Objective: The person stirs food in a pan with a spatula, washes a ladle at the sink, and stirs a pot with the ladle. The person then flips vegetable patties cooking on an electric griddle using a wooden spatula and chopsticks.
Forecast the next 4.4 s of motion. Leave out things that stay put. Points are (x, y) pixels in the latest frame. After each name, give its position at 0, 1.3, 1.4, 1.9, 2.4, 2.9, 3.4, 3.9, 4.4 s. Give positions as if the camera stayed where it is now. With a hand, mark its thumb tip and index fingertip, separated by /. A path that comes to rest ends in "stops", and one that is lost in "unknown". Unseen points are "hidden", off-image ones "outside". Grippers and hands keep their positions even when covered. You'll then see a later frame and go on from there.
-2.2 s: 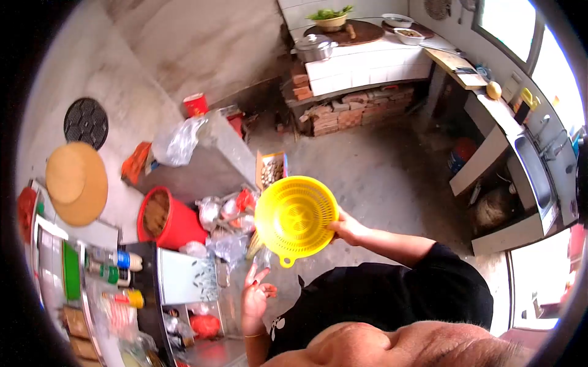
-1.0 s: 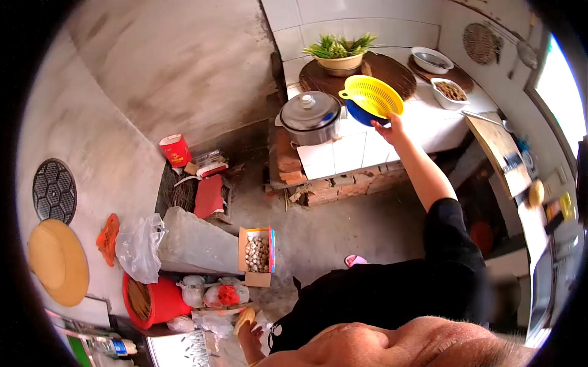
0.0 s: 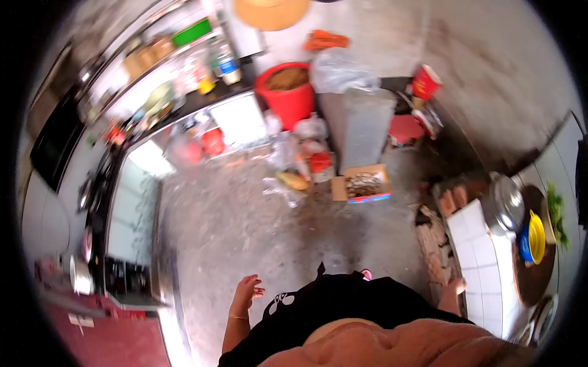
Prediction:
left hand: (255, 280)/(256, 277) (164, 300)/(166, 301) (164, 299)/(167, 299) (141, 277)/(143, 277) (131, 277)/(133, 277) (115, 271)/(117, 273) (108, 277)/(111, 278) (106, 295)/(109, 296) (106, 299)/(109, 299)
right hand: (462, 275)/(461, 277) (215, 203)/(215, 205) (209, 201)/(211, 204) (198, 204)/(200, 206) (178, 207)/(180, 209) (161, 202)/(163, 203) (90, 237)/(91, 240) (72, 277)/(75, 282) (69, 269)/(71, 270)

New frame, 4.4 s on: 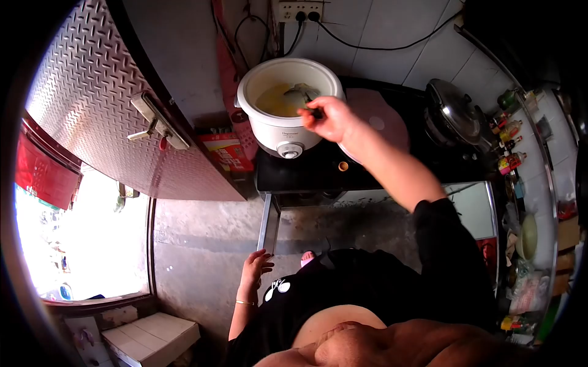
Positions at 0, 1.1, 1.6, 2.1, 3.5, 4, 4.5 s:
steel ladle: (306, 100) (323, 91) (448, 143) (501, 217) (501, 126) (483, 130) (472, 110)
steel wok lid with black knob: (458, 110) (458, 110) (458, 110) (458, 110) (480, 106) (443, 219) (387, 305)
left hand: (263, 256)/(265, 251) (284, 251)/(285, 246) (357, 243)/(353, 238) (473, 156)/(473, 150) (497, 103)/(495, 94) (474, 221)/(470, 215) (399, 308)/(391, 313)
right hand: (309, 105)/(306, 108) (365, 124)/(357, 104) (476, 188)/(468, 165) (507, 244)/(503, 234) (519, 148)/(515, 139) (504, 139)/(498, 134) (490, 125)/(484, 119)

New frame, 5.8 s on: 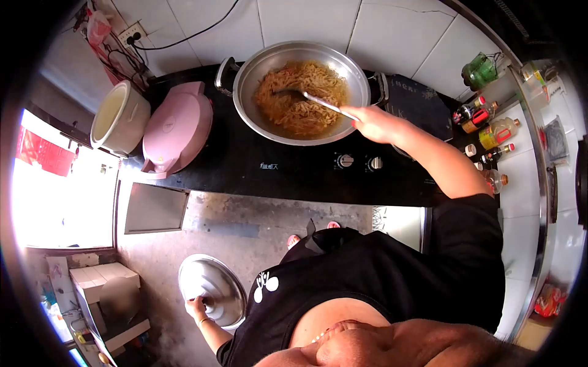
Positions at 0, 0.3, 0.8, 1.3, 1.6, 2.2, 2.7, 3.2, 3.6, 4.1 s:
steel ladle: (318, 101) (334, 85) (318, 90) (312, 98) (333, 87) (310, 105) (326, 111) (338, 110) (317, 108) (330, 106)
right hand: (360, 121)/(345, 109) (371, 106)/(356, 96) (356, 112)/(343, 101) (362, 118)/(347, 107) (371, 107)/(356, 96) (362, 122)/(344, 111) (372, 126)/(355, 115) (381, 125)/(364, 113) (365, 126)/(347, 115) (374, 120)/(355, 107)

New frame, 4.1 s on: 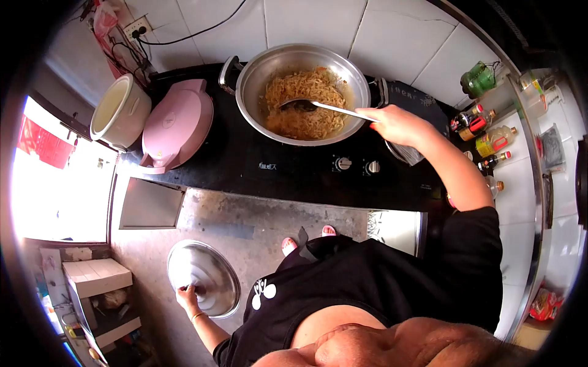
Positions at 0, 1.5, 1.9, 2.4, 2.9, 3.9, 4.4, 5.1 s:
steel ladle: (331, 108) (330, 108) (338, 110) (329, 107) (350, 77) (313, 136) (334, 107) (361, 108)
steel wok lid with black knob: (203, 278) (208, 285) (207, 285) (204, 285) (200, 282) (189, 273) (158, 238) (222, 125)
left hand: (192, 286)/(187, 287) (194, 292)/(190, 294) (193, 291)/(190, 293) (191, 292)/(187, 294) (186, 288)/(184, 290) (174, 277)/(168, 276) (140, 255)/(131, 249) (189, 111)/(186, 92)
right hand: (373, 123)/(355, 109) (376, 122)/(356, 111) (382, 128)/(369, 115) (372, 135)/(360, 118) (383, 112)/(374, 95) (360, 166)/(351, 147) (372, 134)/(359, 117) (386, 138)/(380, 119)

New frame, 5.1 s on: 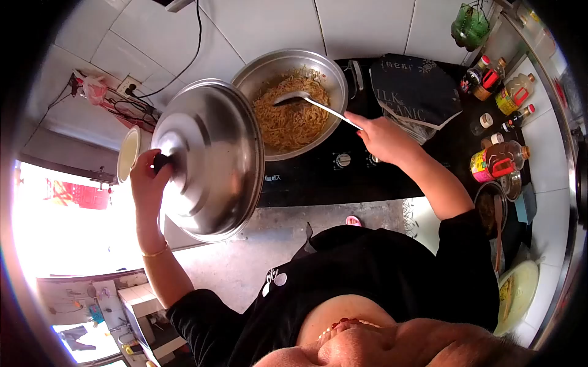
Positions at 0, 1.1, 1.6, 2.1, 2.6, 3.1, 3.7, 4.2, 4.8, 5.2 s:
steel ladle: (323, 107) (386, 72) (339, 76) (175, 211) (152, 304) (138, 317) (135, 335) (133, 339) (127, 331) (127, 331)
steel wok lid with black knob: (207, 161) (287, 101) (278, 101) (278, 101) (278, 101) hidden hidden hidden hidden hidden
left hand: (165, 168)/(160, 153) (277, 77)/(269, 67) (267, 112)/(255, 93) (218, 300)/(213, 292) (229, 354)/(226, 351) (184, 344)/(183, 342) (138, 332)/(137, 329) (135, 339)/(134, 337) (128, 332)/(127, 330) (128, 333)/(127, 329)
right hand: (360, 131)/(350, 111) (426, 118)/(407, 103) (397, 128)/(374, 114) (227, 240)/(214, 227) (166, 303)/(162, 302) (142, 312)/(142, 312) (138, 334)/(137, 329) (127, 324)/(128, 323) (122, 318)/(121, 319) (123, 318)/(122, 319)

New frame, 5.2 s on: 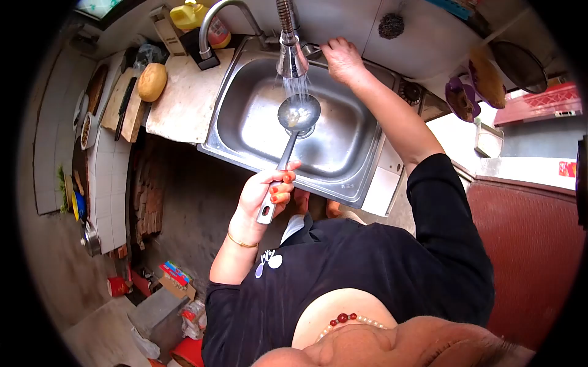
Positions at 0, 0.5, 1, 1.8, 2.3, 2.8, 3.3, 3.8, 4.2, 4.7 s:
steel ladle: (288, 150) (282, 125) (262, 128) (253, 127) (288, 123) (279, 119) (268, 137) (260, 129) (286, 120) (381, 195)
faucet lever handle: (318, 50) (324, 48) (326, 46) (326, 46) (326, 46) (328, 46) stops
left hand: (281, 173)/(299, 164) (271, 158)/(272, 149) (240, 173)/(239, 158) (245, 163)/(249, 154) (272, 139)/(287, 141) (266, 141)/(280, 137) (248, 158)/(262, 157) (247, 159)/(251, 155) (261, 152)/(262, 140) (349, 226)/(354, 219)
right hand: (332, 60)/(326, 50) (339, 60)/(332, 43) (337, 61)/(335, 43) (335, 56)/(336, 42) (335, 56)/(337, 41) (336, 52)/(338, 41) (333, 45)/(332, 40) (340, 60)/(340, 53) (370, 171)/(367, 158) (381, 286)/(382, 273)

